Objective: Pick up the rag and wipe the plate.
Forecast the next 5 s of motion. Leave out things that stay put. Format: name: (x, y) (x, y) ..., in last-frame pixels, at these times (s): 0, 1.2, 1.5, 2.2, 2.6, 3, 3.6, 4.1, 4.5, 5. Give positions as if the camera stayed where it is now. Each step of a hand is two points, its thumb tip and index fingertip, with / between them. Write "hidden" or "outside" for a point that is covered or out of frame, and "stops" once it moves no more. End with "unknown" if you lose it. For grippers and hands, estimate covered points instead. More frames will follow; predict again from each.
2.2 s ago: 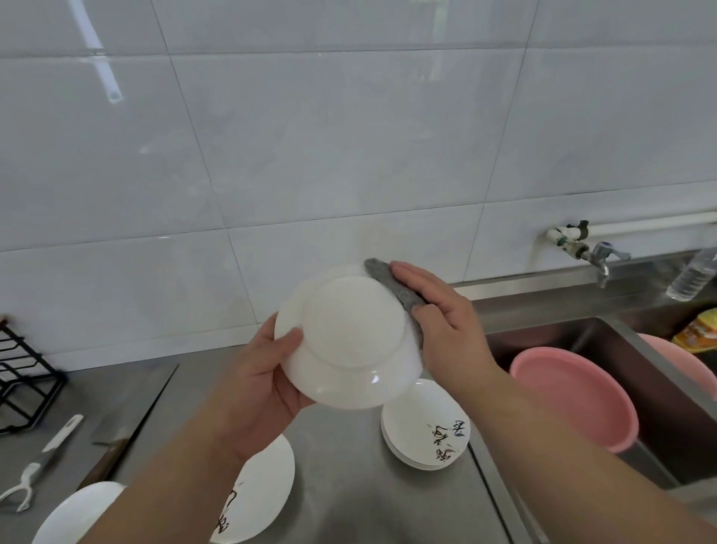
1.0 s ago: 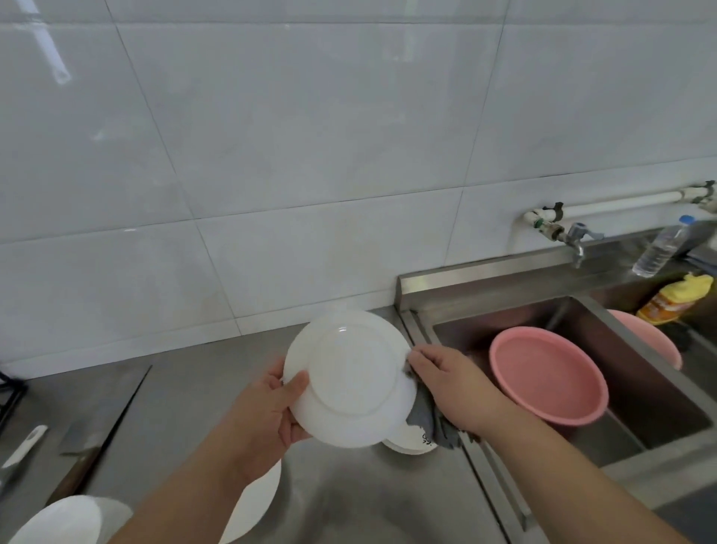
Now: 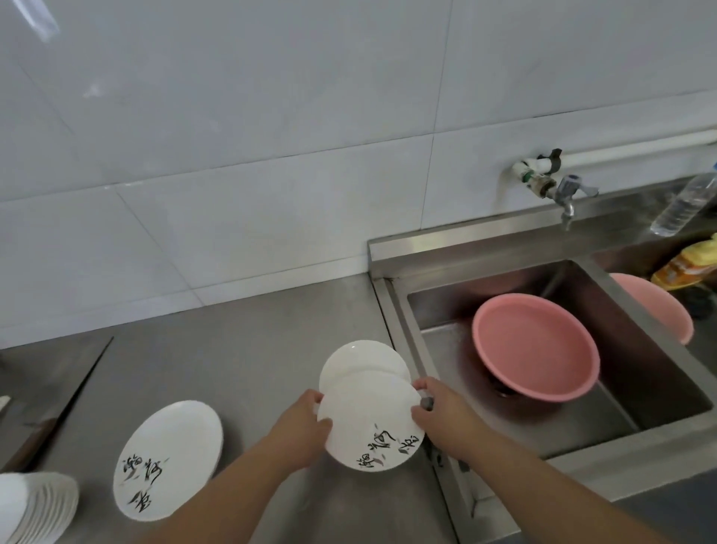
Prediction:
gray rag: (428, 404) (361, 400) (345, 399) (221, 481) (225, 469) (269, 485) (339, 497) (299, 481) (299, 473) (286, 491)
white plate with calligraphy: (371, 421) (365, 381) stops
white plate with calligraphy: (168, 460) (168, 460) (168, 460) (148, 464) (152, 466) (190, 483) (271, 509) (262, 504) (265, 502) (267, 500)
left hand: (324, 419)/(325, 403) (318, 394)/(304, 383) (235, 430)/(223, 421) (129, 493)/(122, 470) (127, 488)/(120, 468) (160, 482)/(149, 490) (238, 525)/(237, 513) (242, 525)/(235, 504) (249, 540)/(241, 479) (246, 540)/(237, 479)
right hand: (417, 412)/(410, 394) (398, 373)/(409, 354) (323, 399)/(337, 368) (201, 459)/(221, 425) (213, 455)/(229, 425) (261, 464)/(254, 440) (326, 481)/(323, 457) (291, 495)/(299, 437) (270, 536)/(290, 465) outside/(272, 487)

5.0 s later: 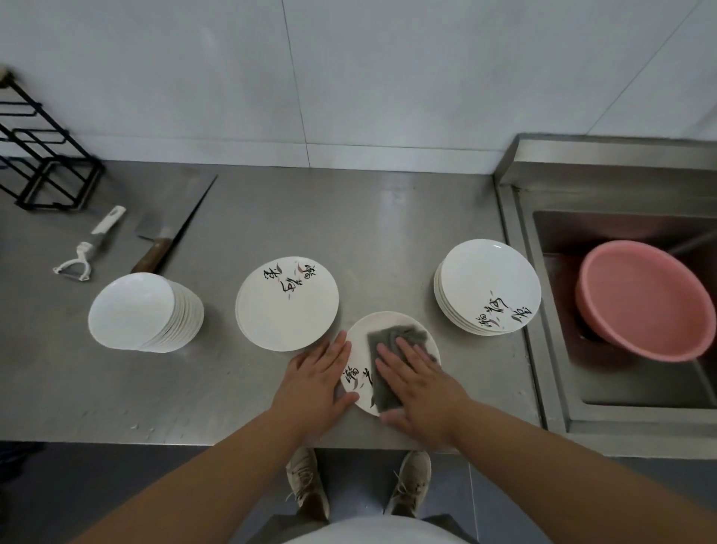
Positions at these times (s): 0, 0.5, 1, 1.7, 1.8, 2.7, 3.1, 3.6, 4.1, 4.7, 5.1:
gray rag: (395, 361) (416, 371) (420, 376) (437, 354) (430, 381) (438, 364) (434, 347) (436, 349) (429, 357) (430, 361) (425, 372)
left hand: (357, 389)/(348, 339) (357, 387)/(347, 336) (358, 387)/(348, 335) (369, 407)/(346, 388) (369, 412)/(346, 387) (349, 417)/(357, 389) (363, 399)/(361, 386) (369, 401)/(358, 376) (373, 407)/(371, 384) (359, 399)/(362, 390) (374, 413)/(373, 399)
right hand: (379, 412)/(378, 354) (399, 425)/(401, 374) (403, 428)/(404, 381) (401, 389)/(418, 349) (396, 423)/(413, 372) (403, 400)/(424, 357) (406, 382)/(421, 341) (411, 385)/(423, 345) (401, 394)/(415, 354) (398, 402)/(415, 358) (396, 412)/(407, 366)

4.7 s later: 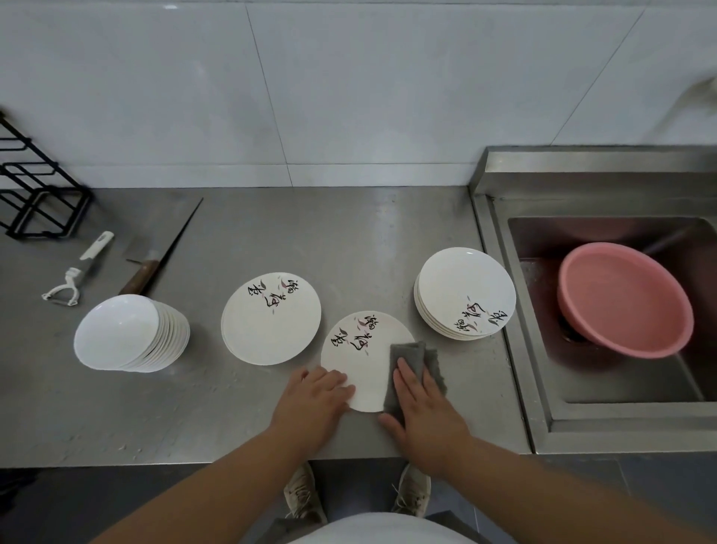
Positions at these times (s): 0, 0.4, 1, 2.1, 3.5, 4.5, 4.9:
gray rag: (411, 368) (405, 378) (404, 358) (405, 360) (423, 329) (446, 142) (394, 161)
white plate with calligraphy: (369, 361) (362, 367) (359, 362) (360, 363) (374, 298) (381, 203) (386, 185)
left hand: (343, 409)/(348, 400) (359, 422)/(358, 408) (340, 420)/(345, 399) (347, 415)/(343, 389) (299, 278)/(319, 303) (324, 190)/(334, 141) (332, 172)/(335, 125)
right hand: (380, 409)/(398, 366) (377, 419)/(390, 374) (382, 393)/(393, 352) (395, 404)/(392, 373) (455, 270)/(439, 299) (375, 240)/(405, 135) (346, 269)/(369, 145)

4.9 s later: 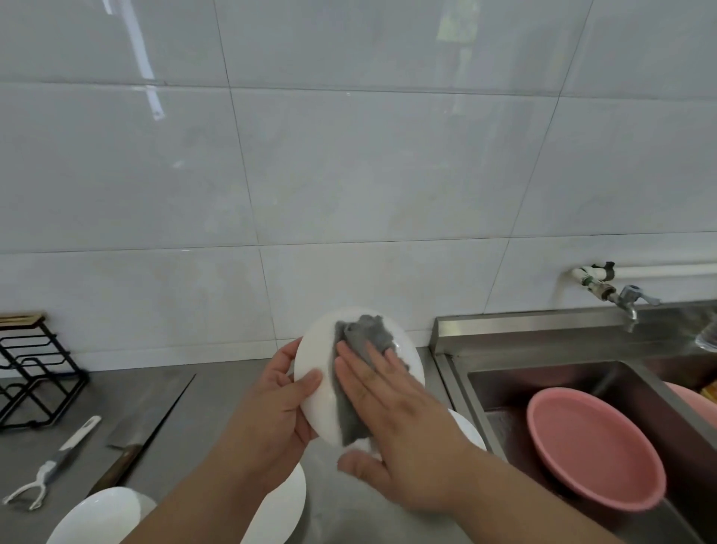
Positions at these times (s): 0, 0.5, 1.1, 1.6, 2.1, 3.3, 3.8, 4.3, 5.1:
gray rag: (362, 365) (394, 346) (419, 333) (434, 326) (419, 324) (428, 364) (447, 330) (435, 357) (441, 372)
white plate with calligraphy: (358, 378) (362, 380) (374, 381) (366, 355) (377, 380) (374, 376) (395, 361) (383, 372) (387, 366)
left hand: (322, 374)/(323, 339) (325, 376)/(323, 340) (329, 376)/(337, 336) (323, 360)/(322, 320) (330, 365)/(344, 338) (339, 370)/(343, 345) (358, 358)/(359, 331) (354, 374)/(354, 340) (355, 372)/(353, 340)
right hand: (335, 446)/(345, 354) (368, 407)/(382, 337) (423, 356)/(418, 306) (429, 348)/(437, 302) (443, 348)/(427, 314) (399, 397)/(433, 338) (448, 357)/(450, 320) (418, 389)/(444, 336) (420, 424)/(445, 361)

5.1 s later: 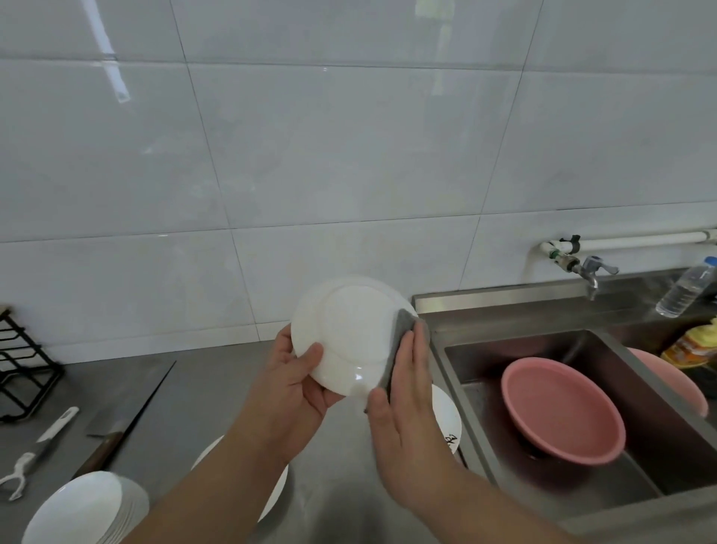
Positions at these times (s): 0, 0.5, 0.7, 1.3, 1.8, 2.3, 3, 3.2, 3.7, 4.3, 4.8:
gray rag: (402, 339) (417, 316) (407, 297) (400, 365) (480, 466) (510, 497) (479, 434) (470, 428) (465, 414) (368, 435) (305, 506)
white plate with calligraphy: (354, 338) (362, 328) (358, 333) (365, 340) (410, 404) (437, 439) (424, 421) (421, 419) stops
left hand: (322, 344)/(321, 315) (336, 334)/(332, 308) (326, 337)/(332, 309) (340, 350)/(338, 321) (368, 396)/(378, 387) (399, 418)/(405, 433) (391, 430)/(381, 406) (389, 426)/(377, 407) (390, 424)/(375, 408) (251, 476)/(231, 457) (202, 502)/(191, 482)
right hand: (381, 386)/(409, 330) (405, 345)/(424, 308) (413, 320)/(423, 288) (337, 426)/(361, 358) (468, 381)/(458, 405) (492, 417)/(477, 445) (471, 428)/(462, 411) (465, 422)/(455, 404) (456, 412)/(455, 393) (347, 440)/(354, 409) (277, 477)/(289, 452)

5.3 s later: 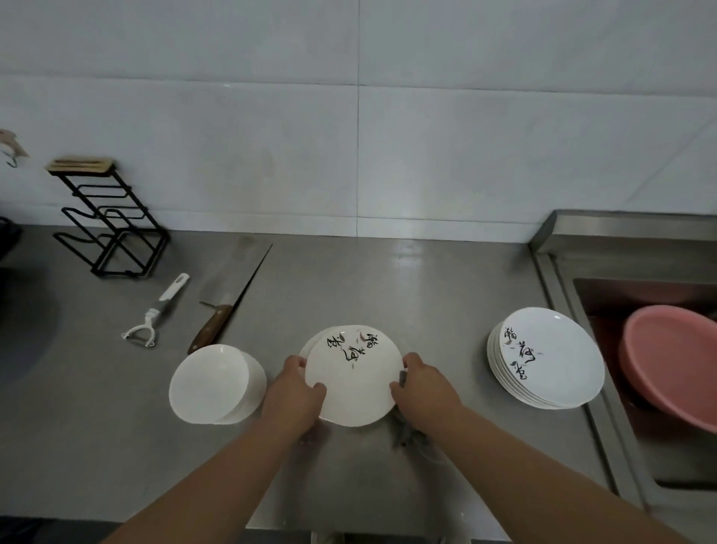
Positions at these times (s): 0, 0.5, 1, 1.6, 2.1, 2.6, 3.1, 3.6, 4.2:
gray rag: (407, 418) (503, 478) (523, 509) (488, 443) (469, 425) (473, 422) (482, 432) (486, 441) (505, 440)
white plate with calligraphy: (354, 376) (432, 424) (454, 447) (458, 449) (451, 448) stops
left hand: (319, 385)/(305, 363) (383, 427)/(382, 403) (415, 456)/(409, 432) (427, 475)/(405, 411) (425, 474)/(408, 417) stops
right hand: (395, 381)/(405, 369) (478, 428)/(488, 424) (495, 451)/(509, 445) (473, 437)/(472, 395) (431, 470)/(440, 409) (439, 477)/(444, 414) (448, 487)/(449, 428) (458, 497)/(462, 444) (478, 487)/(484, 430)

